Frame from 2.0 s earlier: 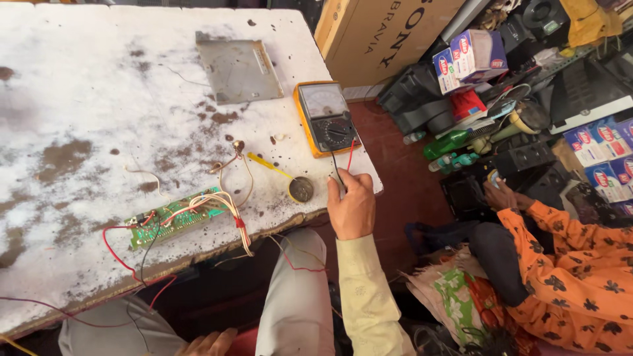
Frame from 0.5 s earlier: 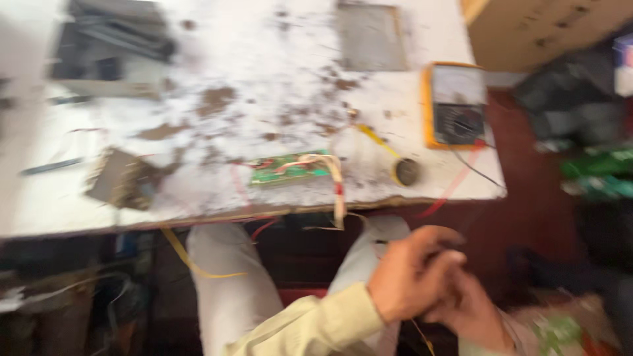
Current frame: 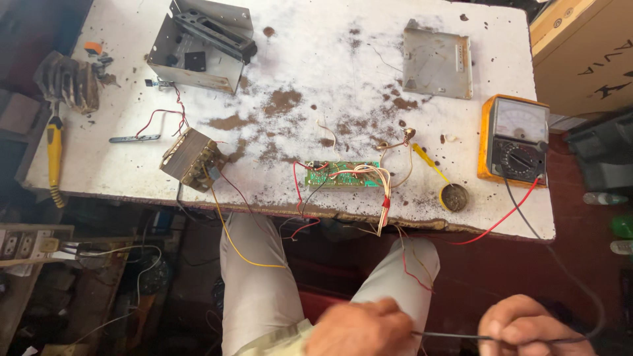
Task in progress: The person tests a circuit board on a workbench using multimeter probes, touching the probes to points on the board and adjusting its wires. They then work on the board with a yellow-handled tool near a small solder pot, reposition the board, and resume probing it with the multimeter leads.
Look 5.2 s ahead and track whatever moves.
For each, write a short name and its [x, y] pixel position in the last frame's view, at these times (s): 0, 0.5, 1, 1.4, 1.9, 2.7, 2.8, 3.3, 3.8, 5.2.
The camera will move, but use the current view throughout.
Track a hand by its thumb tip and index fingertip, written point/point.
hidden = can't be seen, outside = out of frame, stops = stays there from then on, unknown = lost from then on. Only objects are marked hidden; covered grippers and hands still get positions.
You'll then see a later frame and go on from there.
black multimeter probe: [401, 333] [214, 260] [254, 211] [250, 211] [249, 208] [248, 223] [247, 224] [230, 228] [228, 229] [224, 236]
red multimeter probe: hidden hidden hidden hidden hidden [294, 251] [291, 251] [277, 257] [272, 262] [513, 226]
yellow analog multimeter: [514, 140] [514, 140] [514, 140] [514, 140] [514, 140] [514, 140] [514, 140] [514, 140] [514, 140] [489, 207]
left hand: [407, 341]/[403, 334] [233, 279]/[244, 251] [250, 212]/[260, 203] [258, 213]/[258, 207] [258, 210]/[259, 206] [254, 226]/[257, 220] [253, 227]/[256, 222] [241, 234]/[242, 226] [237, 231]/[238, 229] [237, 241]/[237, 234]
right hand: [536, 354]/[517, 339] [416, 306]/[422, 292] [441, 262]/[442, 264] [448, 318]/[456, 321] outside [296, 259]/[296, 247] [293, 260]/[293, 249] [276, 268]/[274, 254] [266, 277]/[269, 262] [494, 246]/[499, 224]

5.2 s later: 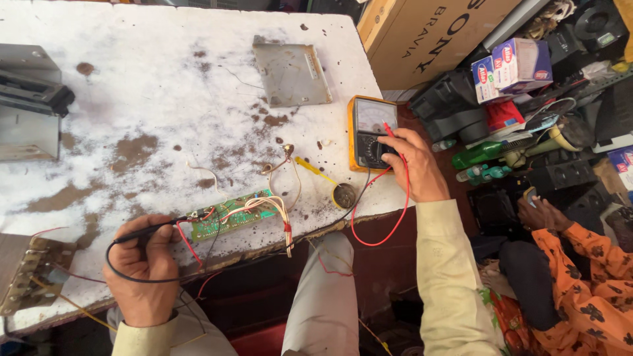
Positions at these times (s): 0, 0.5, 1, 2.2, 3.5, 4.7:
black multimeter probe: [148, 229] [150, 233] [151, 235] [158, 215] [155, 217] [153, 222]
red multimeter probe: [393, 138] [396, 140] [408, 139] [215, 215] [225, 216] [225, 218]
left hand: [166, 229]/[164, 222] [168, 231]/[166, 224] [172, 232]/[168, 226] [169, 216]/[171, 209] [165, 217]/[167, 209] [167, 222]/[163, 213]
right hand: [385, 159]/[384, 140] [377, 149]/[388, 155] [395, 151]/[400, 148] [217, 221]/[211, 208] [230, 222]/[225, 210] [228, 225]/[221, 214]

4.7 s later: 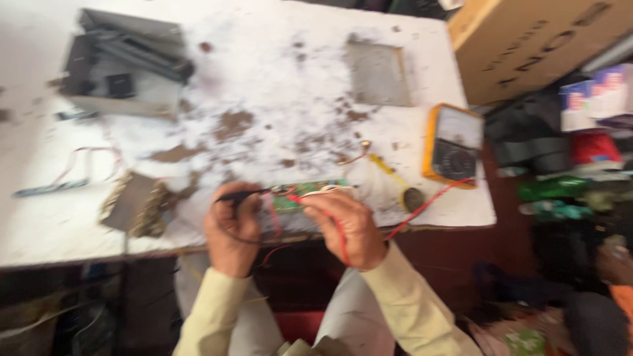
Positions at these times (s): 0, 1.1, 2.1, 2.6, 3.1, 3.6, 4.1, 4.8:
black multimeter probe: [241, 195] [245, 190] [241, 195] [244, 201] [246, 207] stops
red multimeter probe: [307, 204] [343, 161] [347, 168] [345, 173] [346, 175] [350, 195] [322, 202] [315, 204]
left hand: [252, 197]/[251, 188] [254, 193]/[258, 186] [255, 198]/[256, 191] [263, 202]/[261, 194] [266, 206]/[264, 200] stops
right hand: [308, 210]/[305, 199] [329, 207]/[328, 172] [332, 210]/[331, 186] [331, 214]/[329, 192] [326, 219]/[329, 192] [357, 208]/[353, 191] [322, 203]/[324, 198] [313, 205]/[317, 200]

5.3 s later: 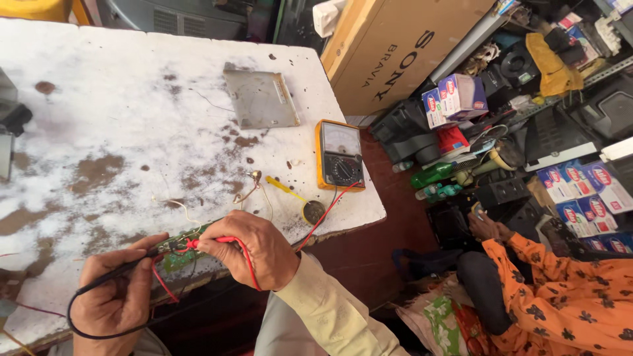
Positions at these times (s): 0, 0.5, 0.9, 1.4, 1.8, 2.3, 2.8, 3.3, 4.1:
black multimeter probe: [123, 269] [132, 263] [131, 263] [121, 271] [120, 271] [122, 270] [132, 262] [133, 259] [122, 270]
red multimeter probe: [209, 241] [227, 225] [214, 232] [211, 236] [307, 193] [361, 156] [338, 160] [216, 234] [211, 239]
green circuit board with wires: [196, 244] [207, 237] [205, 239] [203, 241] [206, 239] [206, 239] [210, 234] stops
left hand: [146, 261]/[138, 254] [159, 256]/[154, 251] [157, 255]/[151, 249] [148, 263]/[138, 255] [148, 263]/[138, 255] [150, 263]/[140, 256] [157, 256]/[151, 249] [158, 252]/[151, 248] [151, 263]/[141, 254]
right hand: [200, 248]/[206, 240] [227, 226]/[228, 222] [215, 233]/[213, 228] [205, 244]/[208, 234] [299, 195]/[284, 191] [347, 170]/[348, 162] [345, 175]/[342, 161] [216, 239]/[213, 228] [208, 248]/[208, 239]

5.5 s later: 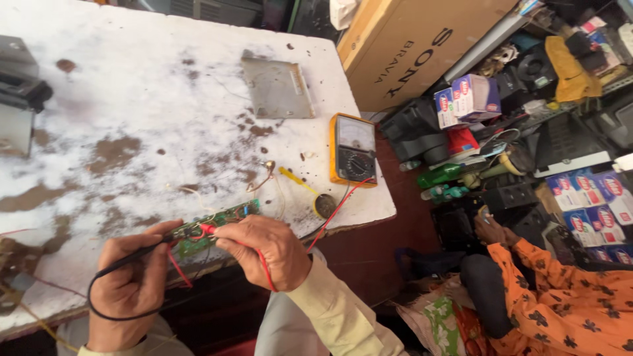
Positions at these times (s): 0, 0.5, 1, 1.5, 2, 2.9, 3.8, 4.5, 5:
black multimeter probe: [133, 257] [137, 255] [142, 246] [142, 238] [141, 232] [142, 230] [136, 237] [293, 237] [288, 211]
red multimeter probe: [222, 233] [224, 234] [292, 189] [296, 218] [310, 232] [243, 239] [280, 154] [334, 174] [336, 176]
green circuit board with wires: [216, 225] [217, 227] [218, 224] [221, 219] [223, 217] [221, 213] [279, 263] stops
small metal potentiometer: [270, 165] [270, 165] [270, 165] [270, 165] [270, 165] [270, 165] [275, 152] [306, 185] [302, 183]
left hand: [163, 250]/[153, 242] [164, 250]/[155, 240] [168, 240]/[163, 234] [169, 233]/[162, 227] [170, 228]/[161, 223] [169, 228]/[162, 222] [160, 228]/[154, 218] [299, 214]/[298, 183] [304, 194]/[301, 181]
right hand: [220, 242]/[219, 232] [222, 244]/[220, 233] [304, 197]/[300, 187] [303, 218]/[298, 212] [306, 230]/[302, 229] [237, 257]/[230, 245] [263, 157]/[274, 147] [314, 182]/[313, 180] [312, 185]/[318, 182]

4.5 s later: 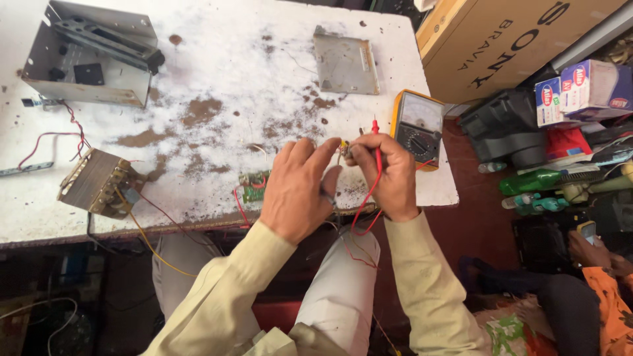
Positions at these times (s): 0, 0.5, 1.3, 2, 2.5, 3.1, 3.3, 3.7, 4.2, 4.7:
black multimeter probe: [324, 193] [327, 174] [329, 181] [329, 179] [217, 249] [230, 182] [227, 169] [175, 190] [212, 195] [228, 186]
red multimeter probe: [377, 142] [377, 142] [380, 157] [379, 154] [359, 134] [329, 163] [324, 155] [363, 152] [284, 191] [277, 188]
green circuit board with wires: [272, 184] [272, 184] [272, 184] [272, 184] [272, 184] [279, 179] [277, 171] [275, 168] stops
small metal potentiometer: [349, 152] [344, 150] [346, 154] [351, 153] [345, 130] [336, 132] stops
left hand: [333, 172]/[335, 141] [345, 160]/[344, 146] [341, 163]/[340, 154] [345, 166]/[344, 133] [252, 219]/[224, 209] [243, 168]/[233, 186] [243, 160]/[233, 172] [190, 167]/[206, 160] [227, 174]/[227, 150] [242, 179]/[246, 160]
right hand: [356, 148]/[355, 146] [352, 149]/[358, 147] [353, 148]/[363, 163] [357, 151]/[361, 155] [339, 130]/[346, 124] [314, 173]/[314, 158] [307, 161]/[309, 149] [359, 153]/[362, 133] [282, 207]/[270, 188] [274, 207]/[266, 185]

